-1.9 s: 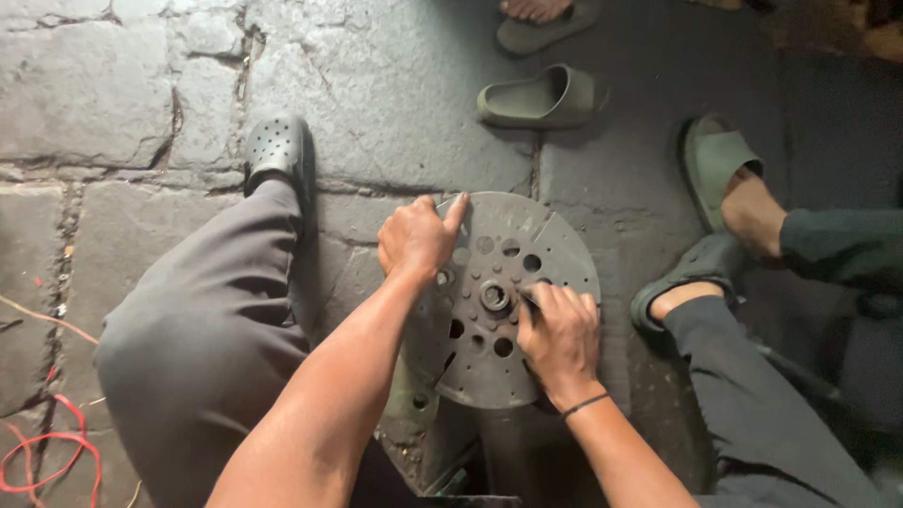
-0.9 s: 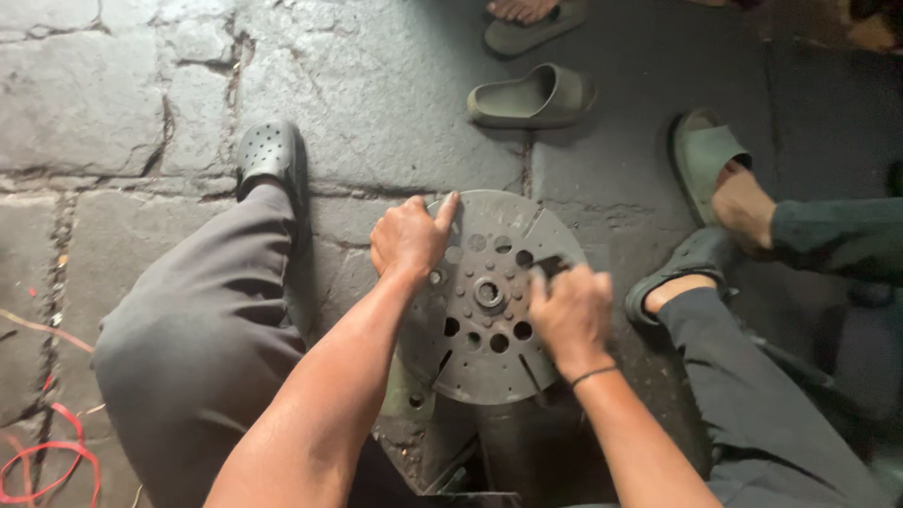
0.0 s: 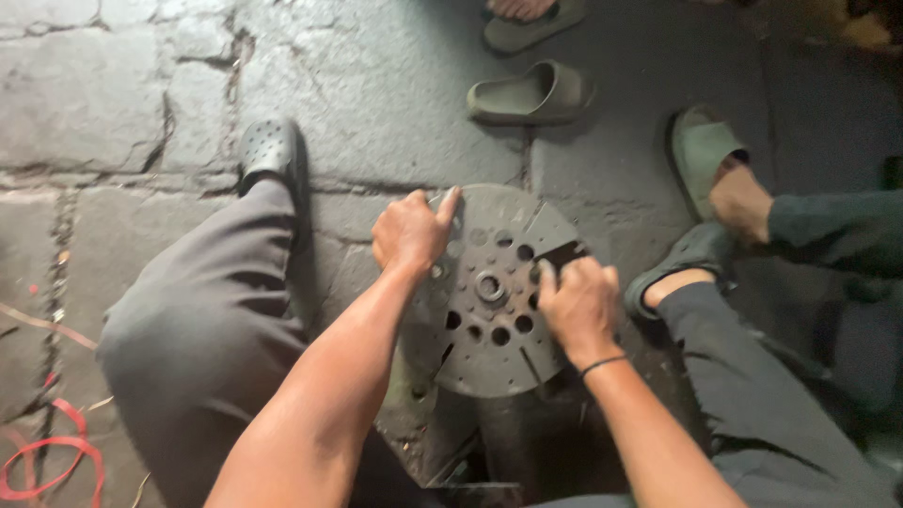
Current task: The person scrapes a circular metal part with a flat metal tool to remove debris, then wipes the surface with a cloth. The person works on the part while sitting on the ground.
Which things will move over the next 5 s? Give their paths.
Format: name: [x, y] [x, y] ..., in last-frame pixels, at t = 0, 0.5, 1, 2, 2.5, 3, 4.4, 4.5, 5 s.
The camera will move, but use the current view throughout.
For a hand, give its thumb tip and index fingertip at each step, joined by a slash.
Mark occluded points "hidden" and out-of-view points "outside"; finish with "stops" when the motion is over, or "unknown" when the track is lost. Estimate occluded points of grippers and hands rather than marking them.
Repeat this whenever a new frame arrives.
flat metal scraper blade: [560, 255] [549, 282] [547, 303] [551, 295] [630, 286] [627, 284] [547, 283] [547, 286] [566, 292]
left hand: [456, 190]/[421, 210] [457, 187]/[423, 208] [459, 188]/[424, 207] [456, 190]/[423, 210] [445, 182]/[421, 203] [432, 186]/[415, 218] stops
right hand: [531, 276]/[553, 293] [535, 281]/[548, 287] [530, 299]/[545, 311] [535, 297]/[551, 313] [600, 307]/[627, 326] [596, 285]/[594, 286] [520, 275]/[529, 277] [520, 277]/[530, 281] [536, 281]/[540, 285]

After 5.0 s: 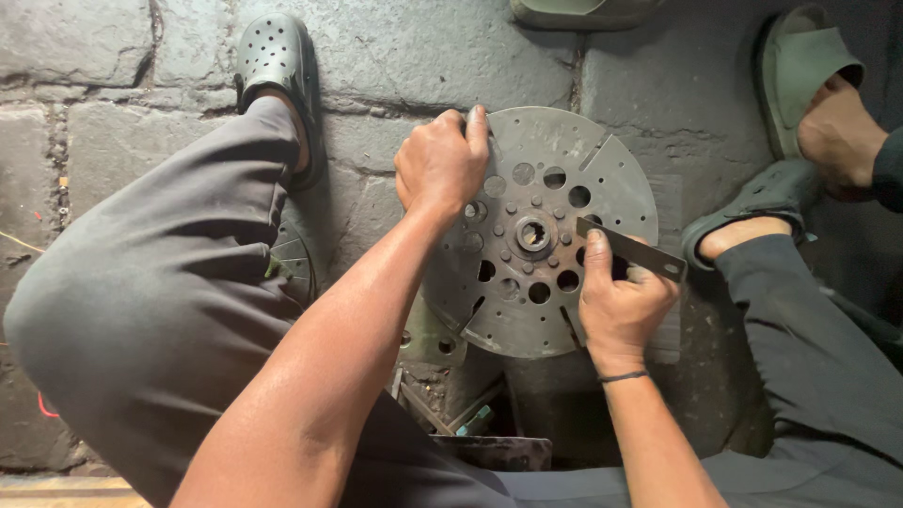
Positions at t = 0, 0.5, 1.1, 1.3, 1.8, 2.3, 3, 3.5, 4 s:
flat metal scraper blade: [632, 250] [591, 258] [602, 250] [584, 257] [586, 243] [623, 238] [607, 246] stops
right hand: [595, 234]/[600, 239] [571, 246]/[577, 242] [581, 238]/[586, 232] [569, 251]/[574, 237] [572, 240]/[578, 232] [593, 226]/[598, 245] [578, 238]/[588, 256] [578, 243]/[585, 247] [578, 242]/[585, 261]

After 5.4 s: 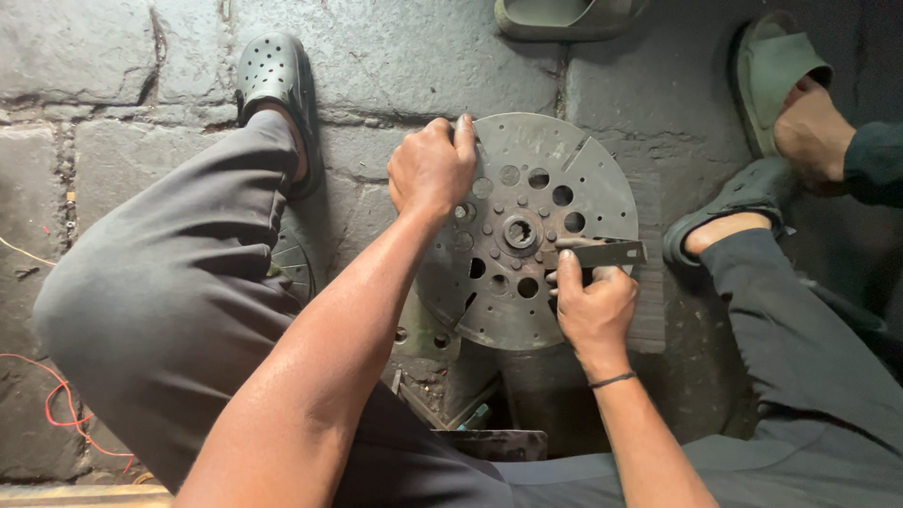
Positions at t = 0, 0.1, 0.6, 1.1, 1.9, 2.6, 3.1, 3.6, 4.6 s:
flat metal scraper blade: [595, 255] [593, 253] [589, 252] [581, 249] [587, 248] [595, 240] [595, 227] [591, 227] [626, 221]
right hand: [563, 252]/[562, 250] [564, 254]/[564, 250] [559, 258]/[557, 251] [554, 259]/[552, 253] [557, 252]/[551, 249] [570, 246]/[565, 242] [566, 234]/[564, 242] [565, 235]/[566, 233] [593, 218]/[587, 217]

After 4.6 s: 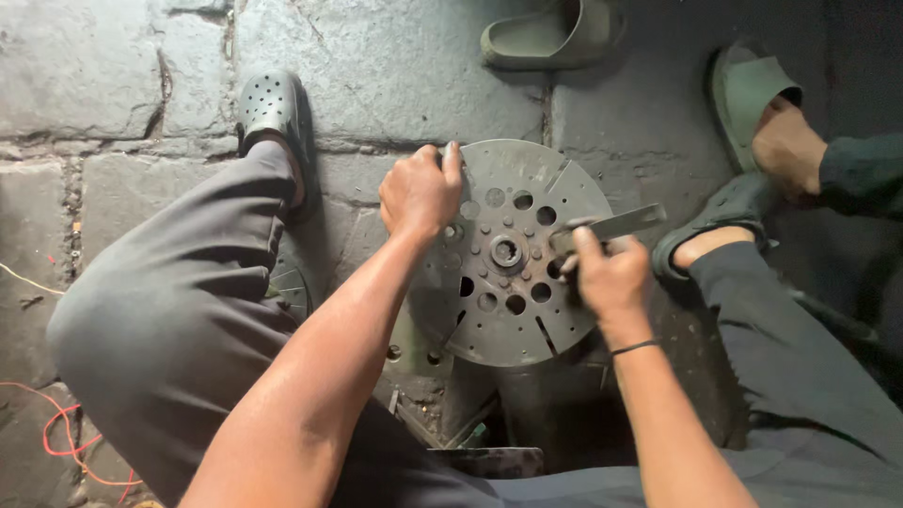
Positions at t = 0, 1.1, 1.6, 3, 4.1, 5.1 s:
flat metal scraper blade: [610, 229] [580, 223] [566, 240] [563, 253] [615, 235] [588, 225]
right hand: [578, 227]/[573, 227] [554, 230]/[557, 220] [543, 239]/[546, 225] [543, 248]/[553, 251] [585, 232]/[584, 251] [558, 226]/[567, 253]

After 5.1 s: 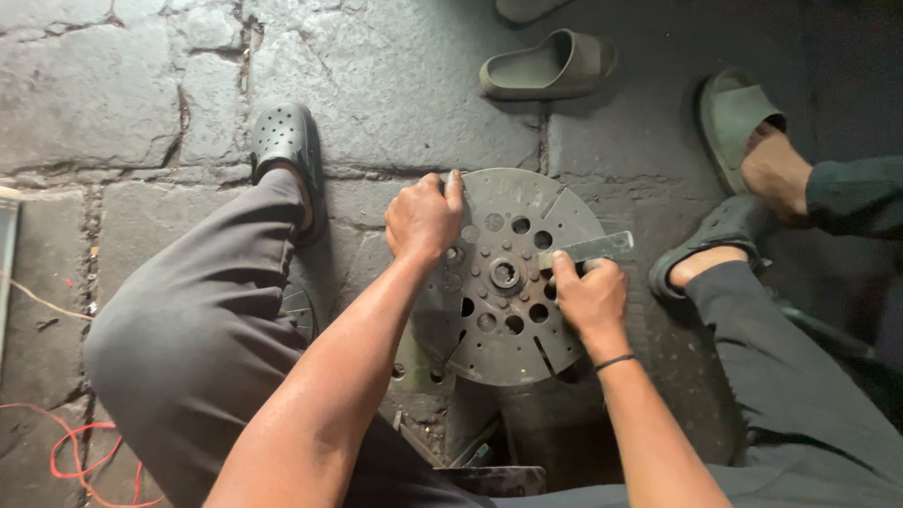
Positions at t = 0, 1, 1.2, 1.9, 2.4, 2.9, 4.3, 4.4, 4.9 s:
flat metal scraper blade: [586, 251] [568, 242] [569, 241] [573, 247] [584, 242] [581, 244] [592, 241] [561, 242] [565, 249]
right hand: [557, 253]/[567, 279] [542, 240]/[558, 266] [544, 238]/[557, 260] [548, 243]/[560, 258] [554, 240]/[560, 280] [552, 241]/[555, 271] [556, 241]/[551, 266] [535, 244]/[547, 254] [537, 251]/[545, 276]

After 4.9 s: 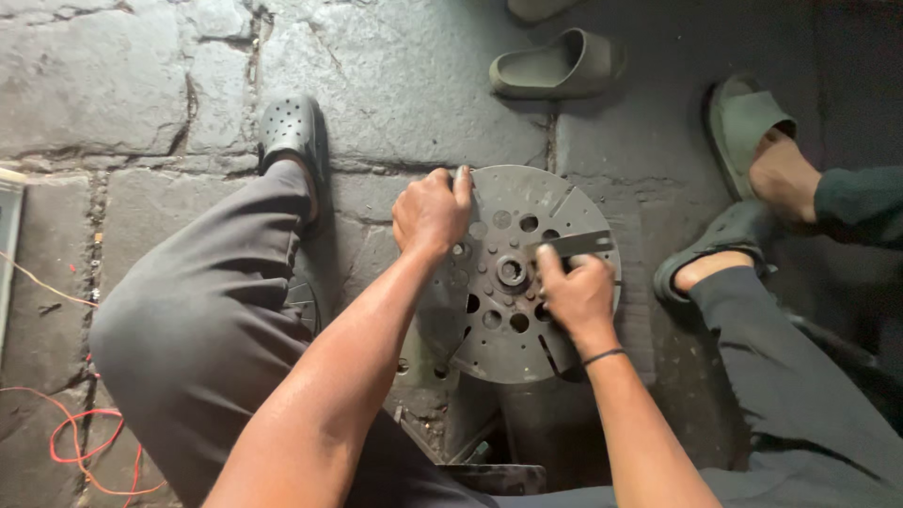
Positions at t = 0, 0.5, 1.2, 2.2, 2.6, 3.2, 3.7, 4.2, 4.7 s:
flat metal scraper blade: [570, 246] [569, 252] [586, 267] [517, 245] [510, 255] [506, 275] [521, 263] [505, 272] [517, 263]
right hand: [542, 246]/[549, 272] [545, 261]/[561, 280] [557, 269]/[560, 291] [503, 252]/[519, 255] [508, 260]/[510, 244] [497, 272]/[498, 258] [506, 258]/[515, 249] [503, 275]/[500, 250] [509, 259]/[512, 249]

